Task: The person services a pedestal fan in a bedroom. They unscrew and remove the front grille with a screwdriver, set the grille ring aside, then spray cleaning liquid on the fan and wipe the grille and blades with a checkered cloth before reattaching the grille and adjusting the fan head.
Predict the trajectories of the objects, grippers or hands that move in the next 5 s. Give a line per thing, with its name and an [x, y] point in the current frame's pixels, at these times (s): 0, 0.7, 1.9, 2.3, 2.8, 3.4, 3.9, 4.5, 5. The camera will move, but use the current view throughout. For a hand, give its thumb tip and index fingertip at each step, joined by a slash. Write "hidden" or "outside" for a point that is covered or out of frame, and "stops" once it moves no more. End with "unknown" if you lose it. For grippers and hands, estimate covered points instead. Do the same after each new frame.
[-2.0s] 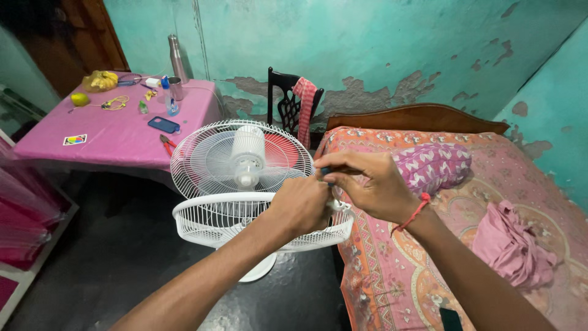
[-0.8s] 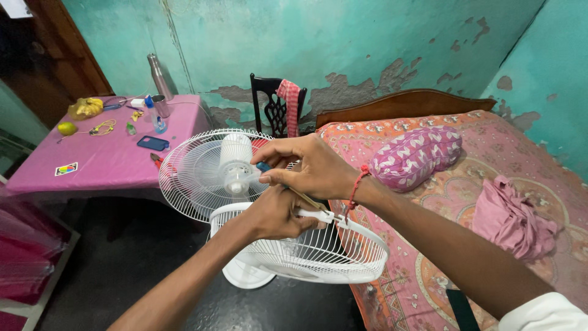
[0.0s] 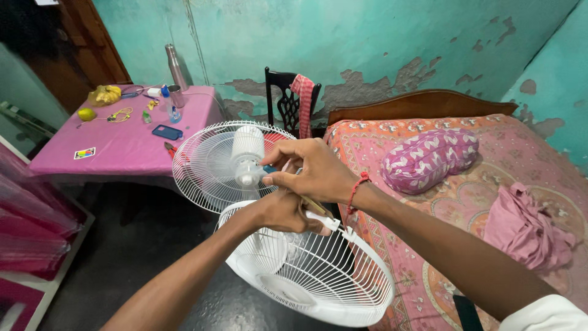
white wire front fan grille: [308, 267] [317, 296] [315, 291] [316, 293] [328, 291] [353, 291] [364, 292] [353, 292] [280, 268]
white plastic grille ring: [354, 239] [365, 271] [362, 256] [363, 264] [372, 257] [394, 257] [403, 254] [389, 251] [320, 230]
blue-handled screwdriver: [294, 188] [305, 210] [280, 192] [296, 210] [308, 207] [333, 213] [339, 210] [324, 216] [244, 190]
left hand: [325, 234]/[323, 216] [330, 259]/[331, 246] [323, 246]/[322, 229] [327, 252]/[326, 239] [335, 247]/[332, 233] [360, 249]/[355, 236] [368, 249]/[359, 232] [355, 249]/[347, 233] [283, 226]/[285, 212]
right hand: [269, 183]/[267, 166] [283, 196]/[281, 188] [269, 195]/[257, 176] [271, 202]/[264, 190] [281, 189]/[270, 184] [306, 207]/[302, 194] [318, 218]/[310, 200] [300, 218]/[291, 201] [219, 195]/[209, 178]

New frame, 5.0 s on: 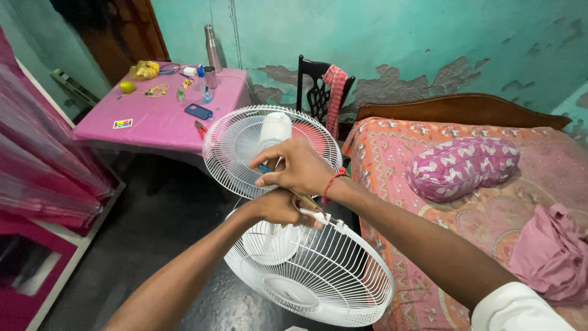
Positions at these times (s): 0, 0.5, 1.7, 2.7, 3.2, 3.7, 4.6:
white wire front fan grille: [309, 270] [242, 227] [259, 129] [253, 124] stops
white plastic grille ring: [355, 237] [286, 203] [273, 98] [262, 98] [262, 96] [259, 97] [257, 90]
blue-handled screwdriver: [285, 185] hidden [335, 137] [310, 123] [316, 118] [317, 114] [306, 103]
left hand: [317, 228]/[318, 213] [251, 193]/[260, 187] [228, 91]/[228, 87] [226, 105]/[227, 101] [224, 103]/[224, 99] [219, 99]/[216, 94] [215, 96]/[213, 90]
right hand: [259, 186]/[251, 168] [211, 114]/[199, 107] [331, 136]/[327, 139] [291, 128]/[304, 110] [299, 115]/[306, 116] [301, 113]/[310, 126] [291, 101]/[304, 115]

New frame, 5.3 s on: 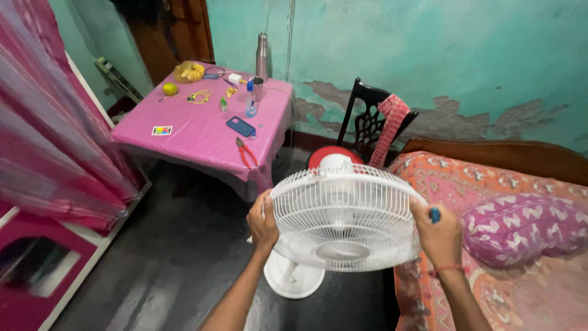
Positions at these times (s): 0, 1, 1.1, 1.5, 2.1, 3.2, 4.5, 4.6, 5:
white wire front fan grille: [345, 223] [310, 222] [308, 219] [309, 215] [343, 288] outside outside stops
white plastic grille ring: [347, 177] [307, 173] [306, 171] [312, 169] [359, 260] outside outside outside [382, 317]
blue-handled screwdriver: [434, 215] [407, 210] [404, 207] [404, 209] [417, 278] outside outside outside [496, 295]
left hand: [267, 198]/[272, 192] [227, 208]/[237, 200] [225, 204]/[237, 198] [227, 199]/[239, 189] [297, 280]/[302, 261] outside outside outside [306, 293]/[305, 272]
right hand: [412, 204]/[425, 219] [390, 195]/[403, 217] [387, 193]/[401, 216] [383, 198]/[397, 221] [389, 273]/[412, 277] outside outside outside/[557, 317] [474, 283]/[468, 278]

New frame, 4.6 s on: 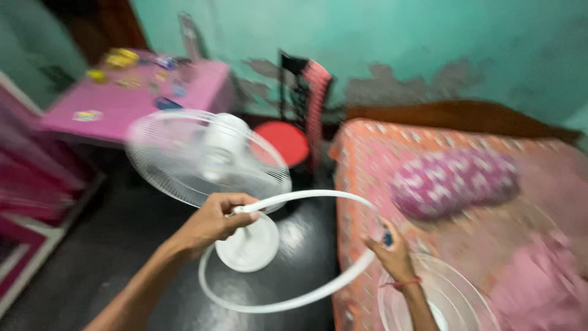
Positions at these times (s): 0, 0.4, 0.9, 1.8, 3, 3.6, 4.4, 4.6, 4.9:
white plastic grille ring: [292, 251] [217, 211] [219, 171] [216, 175] [244, 192] [241, 195] [224, 177] [219, 172] [216, 171]
blue-handled screwdriver: [388, 239] [267, 188] [252, 154] [219, 161] [235, 199] [237, 196] [236, 181] [229, 161] [224, 160]
left hand: [253, 218]/[258, 214] [20, 180]/[29, 165] [57, 131]/[56, 123] [74, 138]/[73, 131] [155, 187]/[158, 185] [160, 187]/[163, 180] [87, 148]/[85, 142] [67, 132]/[68, 128] [61, 133]/[61, 131]
right hand: [364, 239]/[375, 220] [248, 180]/[254, 180] [235, 148]/[243, 141] [213, 147]/[218, 146] [224, 192]/[228, 202] [227, 188]/[234, 189] [228, 167]/[236, 164] [220, 151]/[228, 145] [214, 149]/[219, 144]

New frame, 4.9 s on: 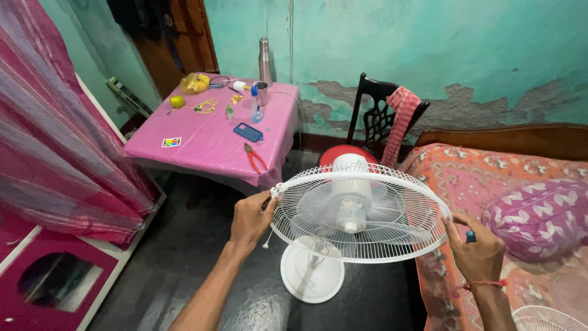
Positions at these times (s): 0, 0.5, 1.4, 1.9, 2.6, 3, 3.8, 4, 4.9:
white wire front fan grille: [544, 320] [544, 320] [544, 320] [544, 320] [544, 320] [544, 320] outside [558, 303] outside
white plastic grille ring: [360, 217] [361, 219] [357, 221] [352, 213] [354, 187] stops
blue-handled screwdriver: [469, 237] [467, 244] [458, 247] [444, 243] outside outside outside outside [500, 329]
left hand: [278, 198]/[273, 194] [290, 187]/[290, 179] [296, 185]/[297, 177] [300, 173]/[300, 164] [427, 313]/[448, 298] outside/[481, 311] outside [526, 317]/[530, 311] [312, 330]/[341, 326]
right hand: [448, 221]/[453, 215] [448, 236]/[454, 233] [440, 242]/[448, 242] [428, 239]/[435, 235] outside outside outside outside [490, 289]/[463, 258]

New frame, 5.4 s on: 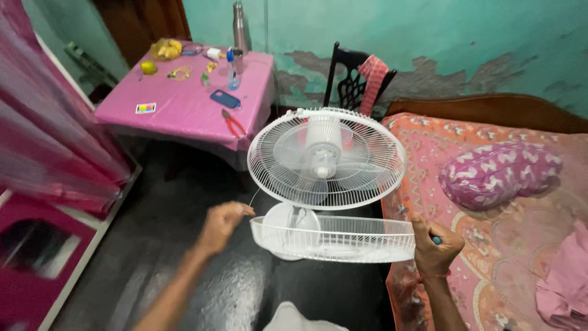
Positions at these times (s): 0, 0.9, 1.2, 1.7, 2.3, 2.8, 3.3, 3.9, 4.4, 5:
white wire front fan grille: [334, 239] [324, 229] [328, 223] [330, 211] [316, 195] [315, 203] [315, 208] [304, 203] [310, 193] [321, 185]
blue-handled screwdriver: [436, 240] [440, 229] [443, 222] [440, 206] [424, 190] hidden hidden [411, 209] [409, 205] [412, 191]
left hand: [246, 209]/[254, 211] [230, 200]/[247, 202] [235, 194]/[251, 198] [240, 178]/[254, 186] [241, 175]/[247, 186] [232, 187]/[254, 206] [237, 194]/[231, 197] [231, 177]/[245, 196] [234, 170]/[252, 182] [246, 162]/[258, 181]
right hand: [418, 216]/[422, 239] [430, 204]/[419, 228] [433, 197]/[423, 219] [429, 186]/[421, 205] [417, 180]/[413, 183] [420, 170]/[406, 179] [432, 177]/[408, 184] [393, 192]/[394, 196] [394, 190]/[404, 184] [394, 182]/[409, 166]

